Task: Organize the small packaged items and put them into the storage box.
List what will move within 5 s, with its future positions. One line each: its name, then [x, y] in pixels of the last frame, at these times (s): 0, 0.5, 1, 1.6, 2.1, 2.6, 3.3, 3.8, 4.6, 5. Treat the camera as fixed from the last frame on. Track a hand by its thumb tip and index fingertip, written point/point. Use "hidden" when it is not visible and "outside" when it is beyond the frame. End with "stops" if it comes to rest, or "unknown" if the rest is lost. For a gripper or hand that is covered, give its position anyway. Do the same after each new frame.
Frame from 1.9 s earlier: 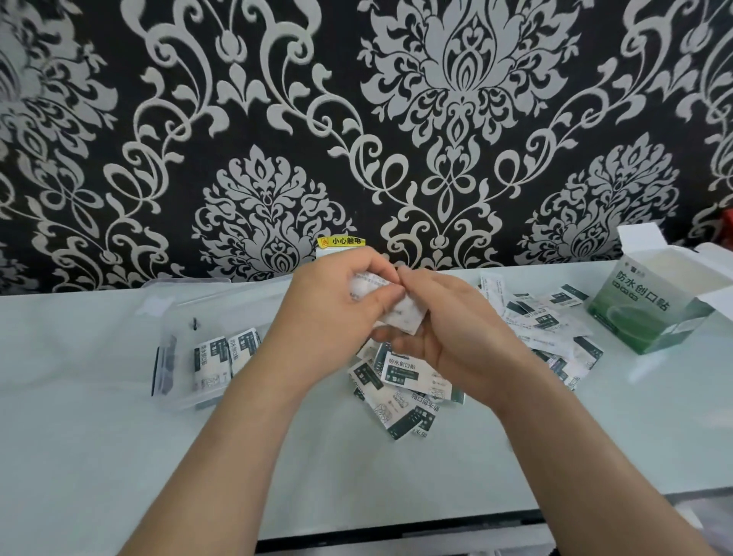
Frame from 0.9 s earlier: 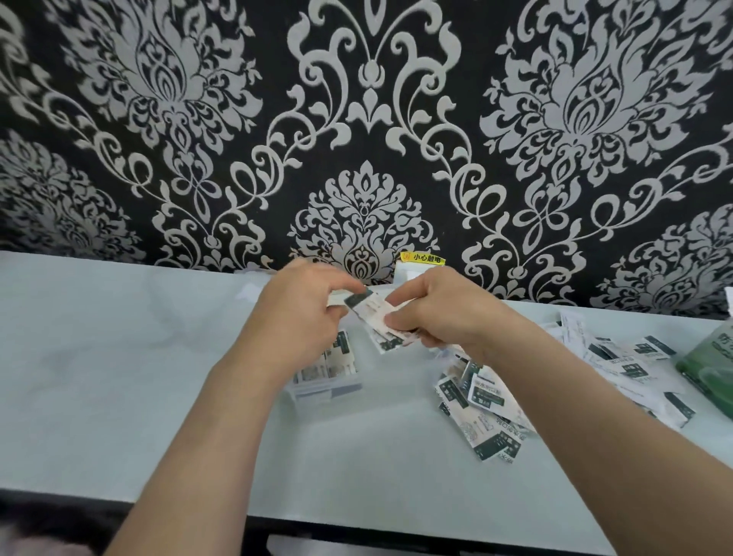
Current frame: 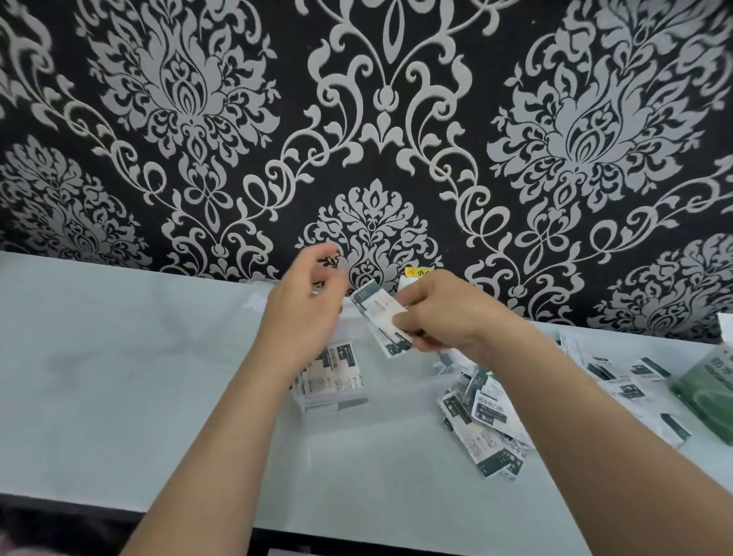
stack of white and green bandage packets: [384, 316] [358, 315] [352, 321] [364, 352] [367, 361] [373, 361] [380, 362] stops
stack of white and green bandage packets: hidden hidden hidden hidden hidden hidden [542, 392] [561, 365] [668, 383] [644, 389]
left hand: [344, 265]/[348, 243] [320, 236]/[350, 282] [327, 250]/[349, 292] [339, 354]/[355, 368] [334, 360]/[348, 378] [388, 329]/[419, 333] [510, 413]/[522, 394] [552, 358]/[542, 378] [575, 416]/[597, 411] [584, 372]/[611, 375]
right hand: [399, 324]/[389, 326] [347, 327]/[351, 308] [351, 342]/[363, 336] [374, 370]/[380, 354] [385, 358]/[387, 355] [410, 298]/[413, 307] [553, 412]/[540, 379] [564, 395]/[556, 371] [668, 372]/[666, 347] [623, 365]/[607, 354]

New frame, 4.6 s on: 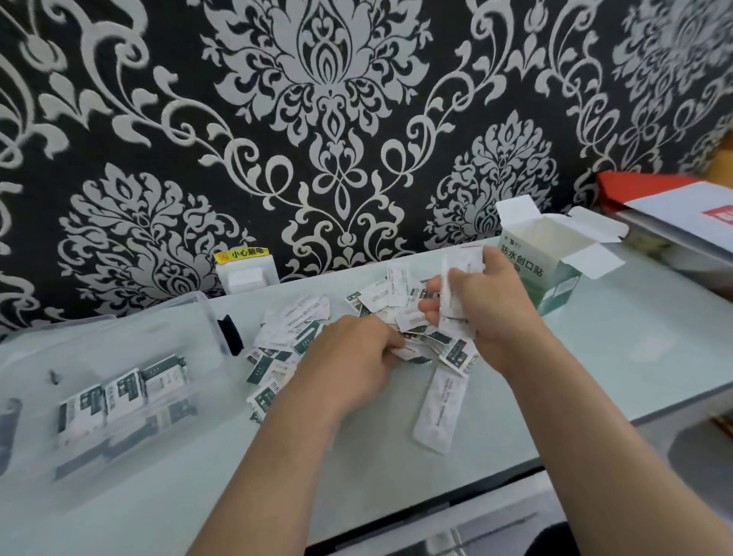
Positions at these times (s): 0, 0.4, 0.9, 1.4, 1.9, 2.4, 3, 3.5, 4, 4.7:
stack of white and green bandage packets: [460, 287] [429, 303] [370, 285] [339, 287] [349, 315] [339, 309] [373, 321] [359, 302] [275, 290] [155, 365]
left hand: [389, 352]/[412, 337] [371, 308]/[383, 304] [319, 295]/[347, 282] [324, 268]/[306, 259] [324, 266]/[332, 262] [326, 254]/[311, 233] [393, 389]/[392, 235] [387, 345]/[375, 254] [235, 304]/[243, 278] [93, 379]/[123, 378]
right hand: [455, 276]/[454, 251] [413, 285]/[404, 278] [363, 286]/[368, 275] [335, 295]/[347, 269] [359, 284]/[344, 292] [328, 258]/[297, 292] [338, 307]/[326, 293] [331, 310]/[324, 308] [269, 288]/[272, 283] [150, 346]/[150, 358]

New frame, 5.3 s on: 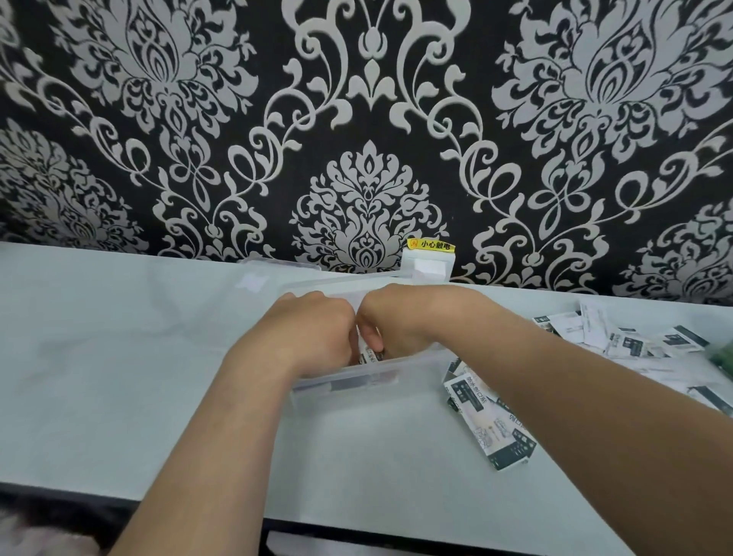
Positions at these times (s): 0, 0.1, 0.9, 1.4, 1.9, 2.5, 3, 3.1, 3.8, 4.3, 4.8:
stack of white and green bandage packets: [368, 350] [368, 351] [371, 341] [372, 335] stops
stack of white and green bandage packets: hidden hidden hidden [549, 377] [576, 360] [594, 332] [625, 323] [644, 316] [730, 337] outside [685, 342]
left hand: [346, 344]/[357, 354] [343, 344]/[355, 354] [419, 295]/[451, 312] [560, 403]/[531, 352] [580, 348]/[574, 330] [550, 320]/[551, 289] [498, 321]/[508, 300] [501, 303]/[514, 289] [629, 352]/[629, 342] [636, 347]/[644, 357] [691, 357]/[700, 334]
right hand: [382, 350]/[376, 348] [377, 381]/[383, 350] [443, 285]/[457, 272] [552, 396]/[540, 352] [585, 369]/[558, 356] [613, 354]/[591, 359] [629, 331]/[603, 341] [640, 321]/[625, 345] [719, 322]/[685, 314] outside/[725, 337] [670, 313]/[636, 315]

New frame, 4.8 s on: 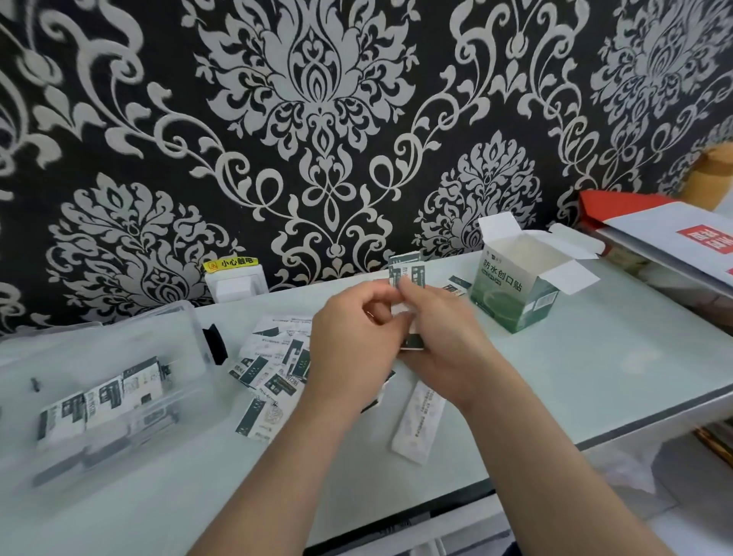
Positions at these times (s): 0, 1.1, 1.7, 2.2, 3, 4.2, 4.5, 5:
stack of white and green bandage packets: [407, 300] [246, 314] [113, 337] [106, 330] [168, 387] [188, 367] stops
stack of white and green bandage packets: hidden hidden hidden hidden hidden [342, 365] [347, 359] [353, 340]
left hand: [410, 312]/[409, 291] [241, 280]/[240, 276] [91, 294]/[66, 336] [60, 297]/[86, 313] [119, 396]/[149, 393] [328, 394]/[309, 365] [324, 361]/[326, 335] [295, 302]/[305, 282]
right hand: [396, 278]/[373, 287] [245, 299]/[231, 299] [90, 376]/[119, 356] [110, 334]/[82, 340] [180, 357]/[167, 377] [334, 403]/[336, 329] [352, 384]/[342, 344] [374, 353]/[369, 362]

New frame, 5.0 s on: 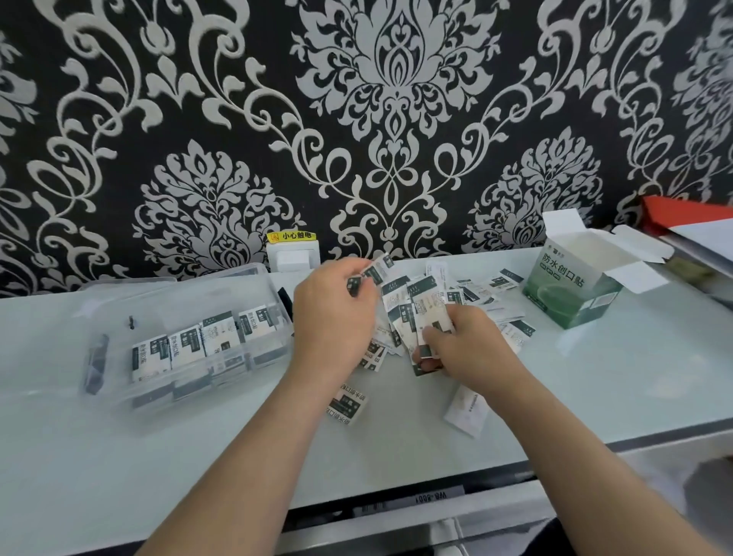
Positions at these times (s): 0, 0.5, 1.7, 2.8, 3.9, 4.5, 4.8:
stack of white and green bandage packets: [415, 315] [414, 296] [489, 293] [421, 276] [386, 311] [393, 307] [395, 304]
left hand: [367, 272]/[377, 255] [370, 275]/[380, 284] [412, 324]/[417, 285] [407, 254]/[412, 231] [388, 263]/[397, 245] [393, 268]/[381, 276] [405, 269]/[391, 281]
right hand: [431, 330]/[425, 338] [437, 296]/[417, 298] [482, 288]/[470, 292] [419, 283]/[395, 278] [361, 304]/[348, 317] [393, 281]/[375, 293] [395, 302]/[382, 290]

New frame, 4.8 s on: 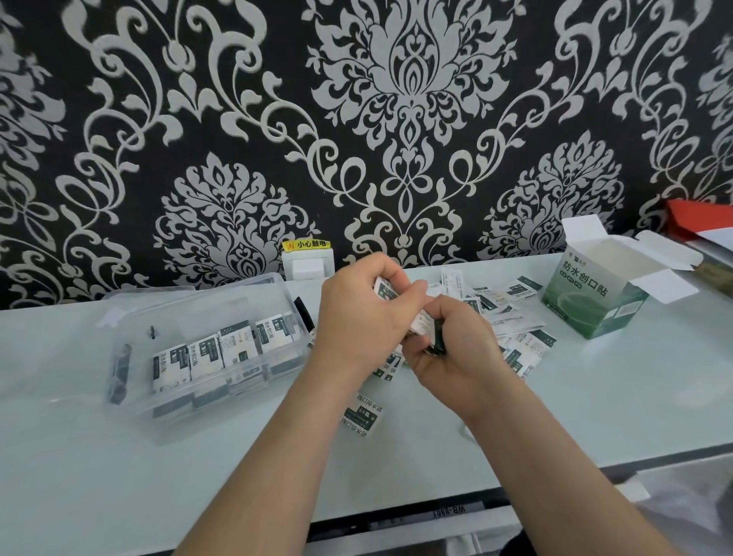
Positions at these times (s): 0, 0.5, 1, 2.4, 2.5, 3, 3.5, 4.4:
stack of white and green bandage packets: [412, 315] [370, 345] [387, 311] [205, 274] [203, 275] [253, 325] [261, 339] [274, 330]
left hand: [422, 280]/[408, 292] [358, 246]/[350, 295] [426, 376]/[413, 231] [187, 232]/[212, 254] [189, 233]/[209, 257] [206, 326]/[238, 327] [207, 335]/[243, 330] [222, 286]/[253, 291]
right hand: [412, 313]/[398, 300] [350, 327]/[363, 338] [373, 296]/[360, 309] [221, 296]/[207, 292] [211, 294]/[193, 289] [266, 308]/[256, 318] [271, 314]/[263, 329] [239, 295]/[253, 286]

